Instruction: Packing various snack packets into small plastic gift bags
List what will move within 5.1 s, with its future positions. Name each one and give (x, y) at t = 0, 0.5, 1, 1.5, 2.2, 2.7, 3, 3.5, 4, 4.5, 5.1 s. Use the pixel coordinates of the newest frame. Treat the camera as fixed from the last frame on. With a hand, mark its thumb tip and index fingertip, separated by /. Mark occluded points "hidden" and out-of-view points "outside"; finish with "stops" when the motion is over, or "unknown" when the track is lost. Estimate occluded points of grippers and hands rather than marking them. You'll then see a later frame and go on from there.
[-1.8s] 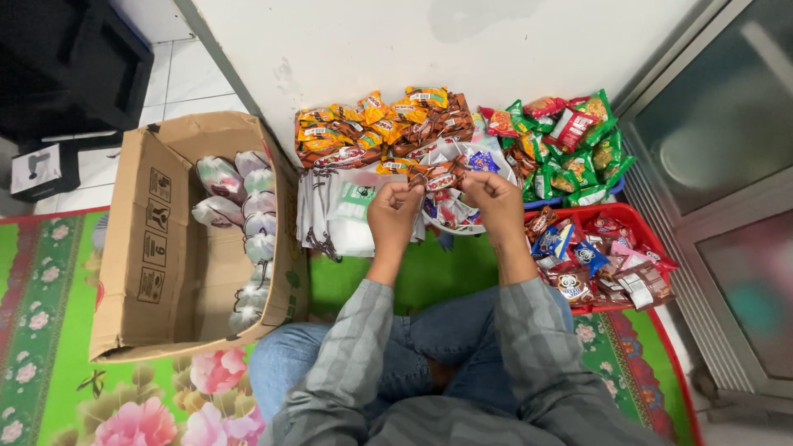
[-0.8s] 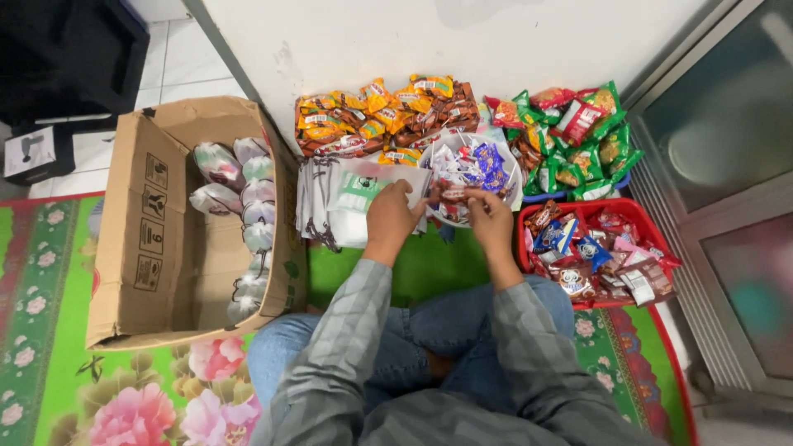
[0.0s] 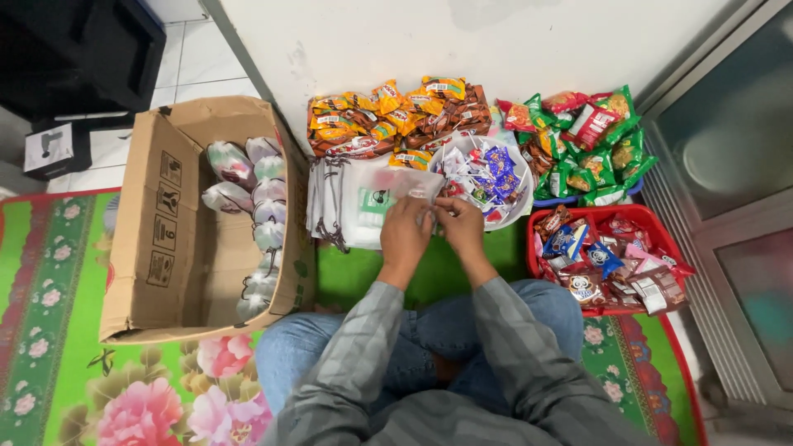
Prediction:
brown snack packet: (421, 197) (400, 185) (393, 188) (394, 184) (386, 184) hidden hidden hidden hidden hidden hidden
frosted drawstring gift bag with snacks: (389, 198) (389, 203) (400, 206) (401, 203) (398, 206) (404, 209) (399, 197) (390, 202) (374, 185) (396, 201) (396, 181)
left hand: (429, 216)/(426, 207) (429, 218)/(428, 214) (375, 195)/(363, 180) (378, 186)/(367, 171) (375, 188)/(366, 168) (370, 206)/(362, 194) (363, 191)/(380, 183) (339, 207)/(376, 178) (366, 216)/(343, 193) (417, 218)/(380, 179) (381, 217)/(362, 173)
right hand: (434, 208)/(435, 201) (428, 209)/(428, 211) (419, 220)/(432, 224) (421, 218)/(427, 207) (423, 216)/(421, 203) (448, 201)/(439, 201) (417, 227)/(421, 224) (438, 210)/(425, 161) (394, 148)/(353, 121) (384, 161)/(350, 150) (531, 176)/(530, 175)

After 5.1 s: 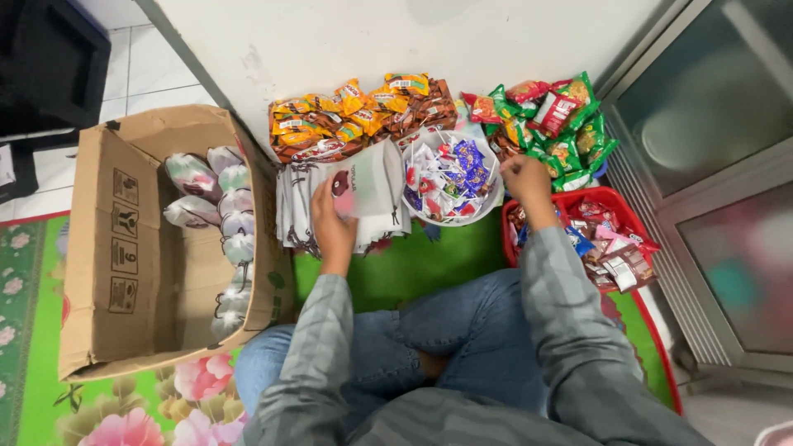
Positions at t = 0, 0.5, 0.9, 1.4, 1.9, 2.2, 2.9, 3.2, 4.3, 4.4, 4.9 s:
purple candy packet: hidden hidden (453, 195) (440, 196) (437, 200) (436, 199) (436, 204) (435, 205) (389, 178) (388, 181) (381, 187)
left hand: (353, 221)/(330, 178) (385, 222)/(338, 173) (443, 204)/(434, 185) (423, 200)/(423, 200) (422, 198)/(400, 176) (414, 196)/(421, 197) (434, 200)/(430, 196) (429, 207)/(424, 205) (407, 214)/(407, 213) stops
right hand: (500, 168)/(499, 166) (492, 186)/(486, 183) (468, 198)/(463, 186) (456, 189)/(453, 179) (451, 200)/(455, 189) (452, 193)/(455, 181) (442, 206)/(449, 198) (439, 214)/(445, 209) (409, 180)/(401, 174) (406, 186)/(397, 181) (398, 188)/(394, 186)

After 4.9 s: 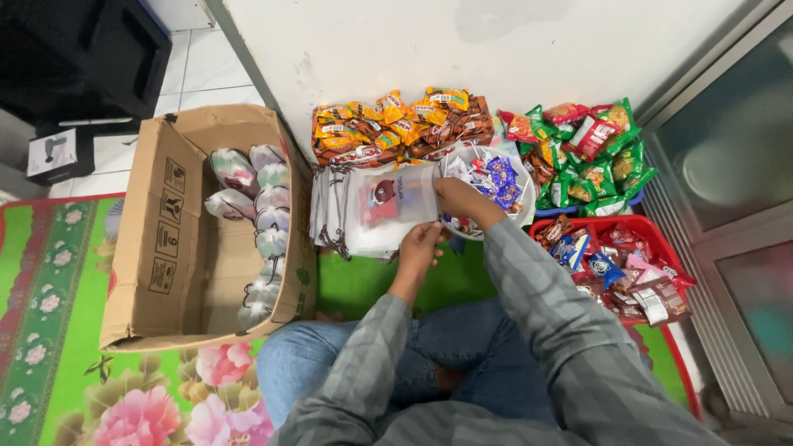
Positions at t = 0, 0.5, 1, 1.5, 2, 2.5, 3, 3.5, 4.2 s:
frosted drawstring gift bag with snacks: (399, 197) (398, 196) (391, 200) (390, 208) (380, 204) (370, 191) (375, 187) (395, 190) (408, 183)
purple candy packet: (413, 196) (412, 194) (403, 198) (390, 209) hidden hidden hidden hidden hidden
left hand: (438, 225)/(439, 228) (438, 220)/(446, 221) (385, 237)/(393, 236) (350, 241)/(352, 227) (310, 225)/(316, 215) (287, 179)/(294, 181) (368, 179)/(359, 168) (362, 162)/(366, 165) (405, 186)/(397, 175)
right hand: (428, 198)/(425, 196) (459, 171)/(450, 158) (425, 172)/(425, 169) (433, 190)/(434, 181) (447, 171)/(450, 162) (453, 124)/(458, 115) (461, 135)/(465, 120) (419, 199)/(427, 180) (414, 221)/(410, 221)

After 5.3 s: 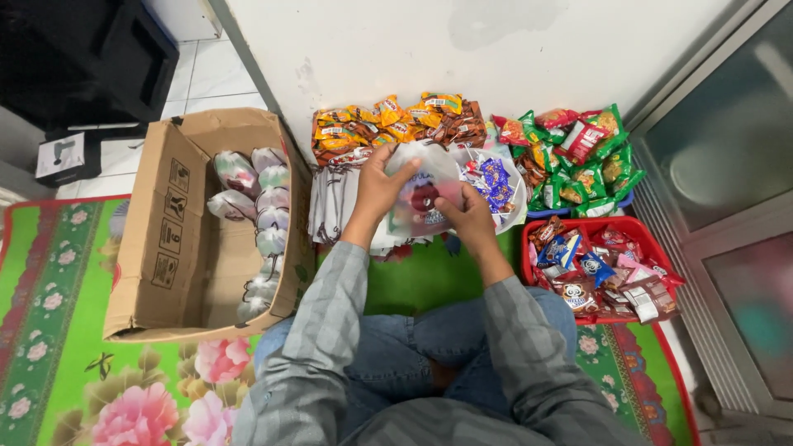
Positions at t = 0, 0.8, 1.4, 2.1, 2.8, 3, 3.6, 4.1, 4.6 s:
frosted drawstring gift bag with snacks: (423, 190) (437, 178) (382, 172) (211, 202) (235, 218) (240, 216) (240, 204) (237, 201) (229, 212)
left hand: (423, 162)/(414, 150) (429, 198)/(416, 163) (384, 187)/(360, 142) (206, 200)/(189, 176) (213, 216)/(213, 212) (220, 214)/(222, 211) (253, 208)/(244, 217) (247, 191)/(224, 193) (340, 189)/(338, 191)
right hand: (434, 201)/(442, 187) (465, 144)/(457, 146) (389, 177)/(395, 161) (256, 233)/(248, 198) (290, 258)/(285, 250) (288, 256)/(284, 250) (287, 259)/(284, 253) (341, 230)/(336, 216) (383, 222)/(379, 206)

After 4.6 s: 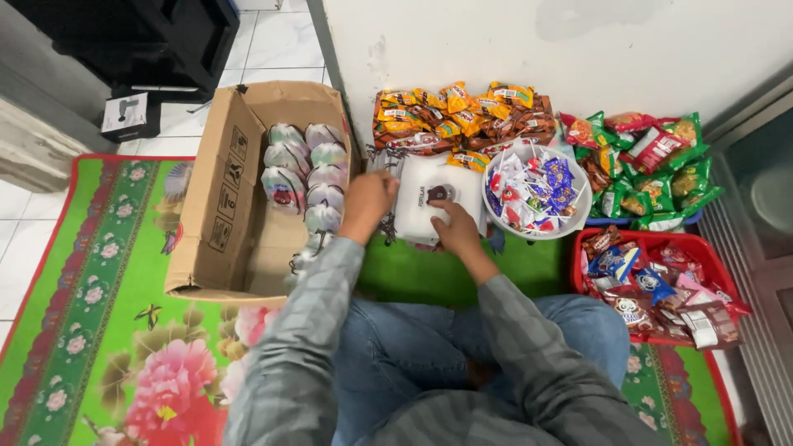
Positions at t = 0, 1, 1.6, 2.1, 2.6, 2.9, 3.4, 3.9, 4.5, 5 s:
empty frosted bear-print gift bag: (431, 198) (431, 196) (435, 195) (440, 197) (446, 211) (454, 219) (466, 226) (451, 237) (446, 246) (455, 239)
left hand: (395, 182)/(392, 183) (391, 188)/(388, 188) (459, 223)/(454, 217) (456, 220)/(453, 209) (409, 217)/(385, 201) (415, 227)/(408, 218) (405, 229)/(416, 223) (405, 229)/(406, 224) (406, 236)/(398, 234) (416, 234)/(401, 235)
right hand: (432, 219)/(431, 203) (472, 209)/(471, 196) (474, 206)/(473, 206) (473, 216)/(473, 214) (499, 211)/(499, 227) (504, 218)/(506, 224) (535, 240)/(527, 218) (491, 251)/(500, 249) (492, 249)/(486, 247) (504, 235)/(502, 231)

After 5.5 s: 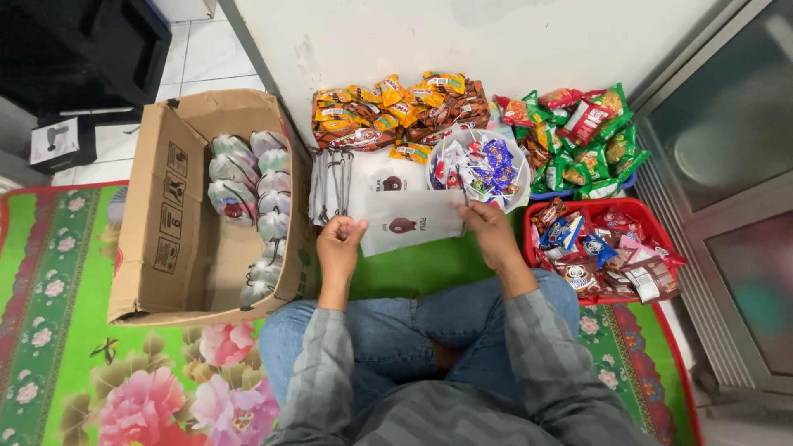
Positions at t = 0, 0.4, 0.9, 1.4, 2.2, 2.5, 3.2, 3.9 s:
empty frosted bear-print gift bag: (409, 222) (416, 225) (414, 223) (415, 231) (424, 228) (412, 182) (391, 178) (405, 176)
left hand: (366, 224)/(357, 225) (371, 225)/(364, 224) (368, 224)/(367, 226) (370, 228)/(363, 226) (364, 221)/(370, 218) (355, 193)/(359, 188) (346, 180)/(343, 177) (446, 197)/(431, 159)
right hand: (455, 205)/(450, 203) (465, 194)/(459, 205) (463, 209)/(463, 220) (452, 232)/(463, 231) (474, 209)/(468, 202) (460, 168)/(462, 142) (434, 185)/(442, 181) (605, 196)/(606, 187)

